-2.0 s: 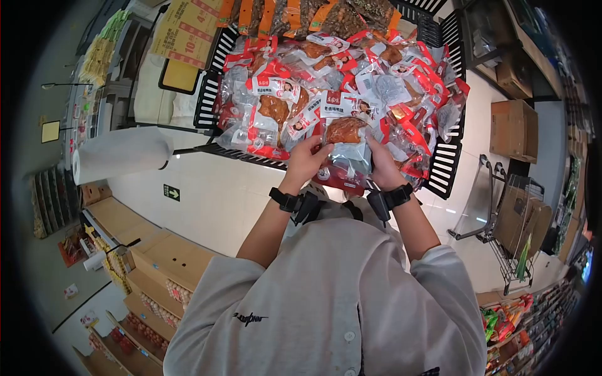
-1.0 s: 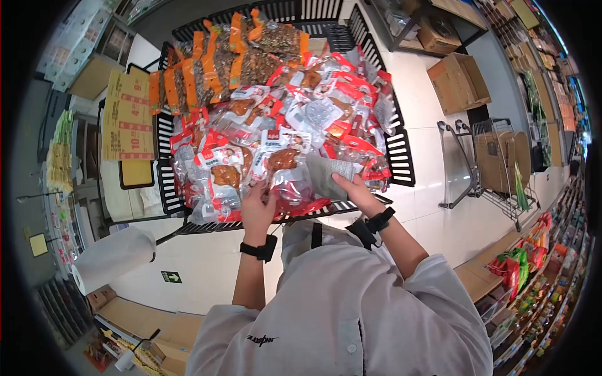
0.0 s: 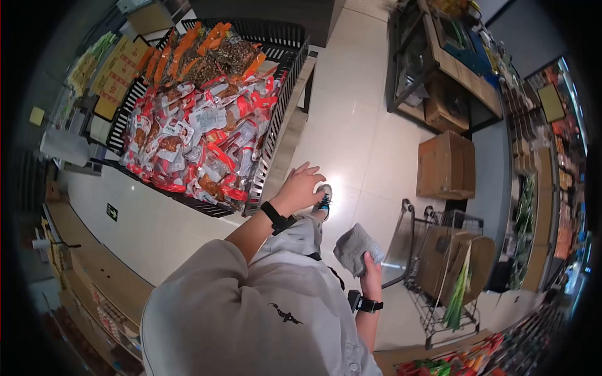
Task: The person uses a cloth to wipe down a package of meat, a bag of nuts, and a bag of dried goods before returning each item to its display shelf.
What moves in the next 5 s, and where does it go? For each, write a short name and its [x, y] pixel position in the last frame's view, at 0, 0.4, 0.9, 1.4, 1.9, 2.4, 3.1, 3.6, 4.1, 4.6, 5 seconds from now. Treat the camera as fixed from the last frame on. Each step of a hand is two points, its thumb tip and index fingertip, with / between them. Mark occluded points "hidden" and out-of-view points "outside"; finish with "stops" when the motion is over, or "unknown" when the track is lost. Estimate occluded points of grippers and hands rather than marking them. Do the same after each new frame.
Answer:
gray cloth: [357, 249] [393, 153] [365, 75] outside [265, 26] [250, 43] [250, 37] [272, 1] outside outside outside
orange-edged bag of peanuts: [239, 56] [239, 56] [239, 56] [239, 56] [239, 56] [236, 58] [241, 45] [243, 19] [266, 9] [271, 5] [280, 2]
left hand: [322, 192]/[322, 179] [338, 108]/[336, 103] [290, 65]/[281, 71] [283, 77]/[279, 90] [238, 45]/[233, 52] [238, 60]/[233, 74] [242, 42]/[239, 56] [240, 20]/[239, 22] [266, 4]/[251, 11] [279, 5]/[255, 7] outside/[271, 0]
right hand: [368, 252]/[366, 243] [400, 148]/[396, 149] [367, 68]/[362, 72] outside [260, 19]/[258, 27] [243, 37]/[243, 46] [243, 30]/[242, 37] outside outside outside outside

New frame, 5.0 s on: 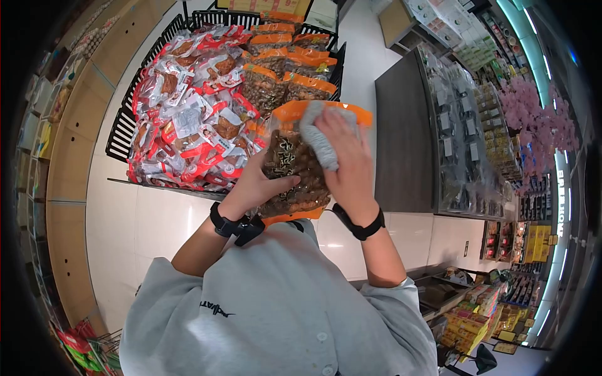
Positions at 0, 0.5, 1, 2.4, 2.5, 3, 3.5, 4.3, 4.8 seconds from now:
gray cloth: [325, 133] [364, 150] [378, 151] [379, 169] [374, 164] [358, 166] [300, 147] [361, 148] [358, 172]
orange-edged bag of peanuts: [299, 164] [312, 167] [324, 158] [322, 132] [314, 134] [298, 130] [322, 143] [287, 141] [294, 155]
left hand: [297, 180]/[295, 149] [297, 164]/[287, 127] [306, 197]/[302, 154] [289, 154]/[287, 139] [283, 156]/[283, 139] [269, 155]/[276, 144] [295, 171]/[291, 141] [269, 157]/[265, 138] [252, 147]/[261, 141]
right hand: [327, 160]/[316, 123] [352, 147]/[348, 135] [358, 146]/[362, 127] [354, 149]/[371, 136] [358, 148]/[367, 132] [382, 152]/[368, 140] [294, 173]/[285, 139] [362, 153]/[370, 136] [354, 164]/[345, 156]

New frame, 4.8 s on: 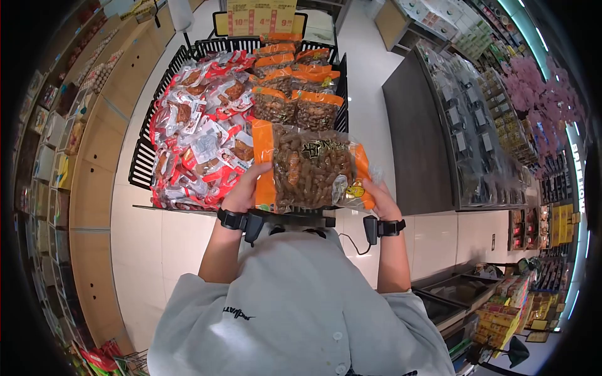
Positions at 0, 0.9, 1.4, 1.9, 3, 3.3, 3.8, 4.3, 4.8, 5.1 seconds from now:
gray cloth: [373, 179] [366, 192] [281, 174] [317, 176] [272, 161] [266, 169] [291, 189] [329, 148] [345, 154] [355, 158]
orange-edged bag of peanuts: [309, 169] [284, 146] [312, 169] [288, 165] [295, 187] [291, 188] [273, 164] [270, 154] [310, 169] [316, 183]
left hand: [268, 166]/[277, 159] [266, 155]/[267, 141] [298, 178]/[291, 160] [273, 162]/[275, 154] [250, 158]/[281, 148] [241, 160]/[267, 148] [248, 161]/[262, 150] [270, 164]/[265, 141] [321, 206]/[322, 179] [274, 181]/[278, 179]
right hand: [367, 171]/[358, 164] [373, 180]/[364, 168] [287, 198]/[257, 180] [333, 199]/[301, 184] [292, 186]/[263, 177] [301, 183]/[263, 182] [322, 209]/[294, 208] [334, 149]/[329, 141] [324, 166]/[316, 157] [320, 186]/[309, 183]

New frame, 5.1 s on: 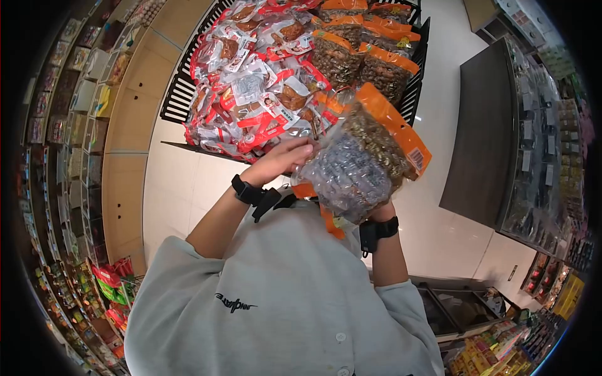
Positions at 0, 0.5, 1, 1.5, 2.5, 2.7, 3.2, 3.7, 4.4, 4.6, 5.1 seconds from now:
gray cloth: [418, 151] [431, 161] [403, 123] [389, 150] [459, 176] [461, 167] [449, 184] [456, 196] [463, 182] [436, 194] [423, 181]
orange-edged bag of peanuts: [362, 162] [372, 177] [367, 154] [384, 162] [417, 171] [417, 162] [427, 150] [415, 162] [395, 186] [375, 174] [381, 186]
left hand: [311, 150]/[318, 146] [349, 192]/[365, 176] [366, 182]/[372, 158] [382, 189]/[379, 156] [418, 199]/[415, 177] [420, 191]/[413, 175] [421, 180]/[417, 154] [410, 185]/[404, 162] [393, 202]/[387, 171] [367, 193]/[364, 165] [333, 193]/[376, 170]
right hand: [366, 168]/[356, 157] [429, 154]/[418, 147] [401, 146]/[404, 115] [404, 179]/[393, 151] [452, 205]/[452, 192] [455, 192]/[460, 170] [445, 203]/[443, 188] [445, 219]/[455, 203] [448, 207]/[463, 190] [426, 216]/[437, 197] [410, 210]/[414, 186]

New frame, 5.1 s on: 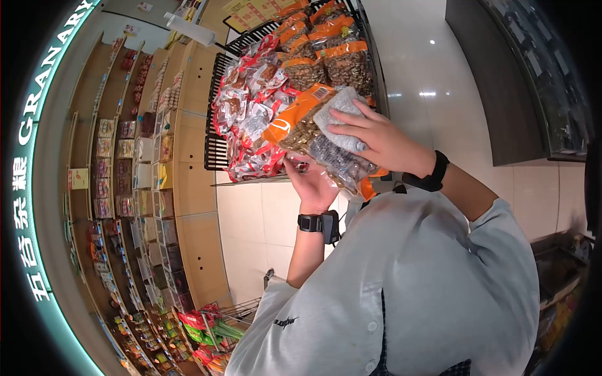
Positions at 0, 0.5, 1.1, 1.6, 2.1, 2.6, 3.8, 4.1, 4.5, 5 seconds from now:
gray cloth: [343, 119] [324, 174] [352, 135] [385, 118] [383, 113] [381, 108] [371, 112] [323, 141] [323, 142] [342, 107]
orange-edged bag of peanuts: [325, 143] [311, 134] [295, 137] [286, 134] [381, 150] [358, 144] [318, 149] [324, 169] [321, 160] [327, 124]
left hand: [279, 159]/[319, 134] [259, 166]/[285, 141] [271, 152]/[286, 132] [255, 152]/[267, 132] [362, 168]/[387, 146] [342, 172]/[354, 157] [313, 174]/[299, 153] [306, 183]/[308, 154] [306, 168]/[310, 148] [278, 125]/[259, 117]
right hand: [353, 149]/[331, 126] [354, 193]/[329, 195] [367, 169]/[348, 159] [387, 142]/[373, 131] [377, 105]/[350, 115] [367, 110]/[344, 120] [379, 98]/[369, 99] [332, 146]/[328, 129] [337, 169]/[330, 142] [338, 128]/[345, 112]

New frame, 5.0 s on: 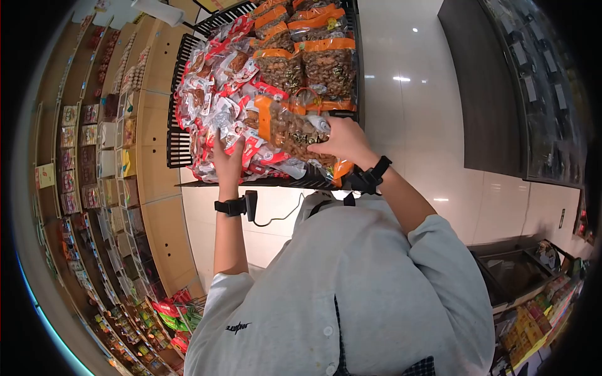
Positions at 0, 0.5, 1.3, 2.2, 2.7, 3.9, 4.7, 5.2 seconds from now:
gray cloth: [319, 125] [339, 135] [285, 120] [280, 84] [271, 87] [306, 76] [262, 130] [328, 134]
orange-edged bag of peanuts: [299, 137] [306, 126] [330, 118] [330, 113] stops
orange-edged bag of peanuts: [315, 102] [315, 102] [315, 102] [315, 102] [301, 117] [305, 117] [299, 125] [268, 129]
left hand: [245, 139]/[223, 127] [285, 111]/[294, 107] [301, 110]/[306, 108] [230, 110]/[244, 105] [248, 108]/[259, 103] [295, 126]/[282, 110] [292, 138]/[278, 118] [249, 143]/[245, 130]
right hand: [313, 151]/[322, 130] [332, 128]/[334, 128] [283, 120]/[291, 113] [274, 69]/[282, 71] [267, 79]/[273, 75] [313, 102]/[307, 77] [292, 160]/[254, 148] [338, 157]/[318, 134]

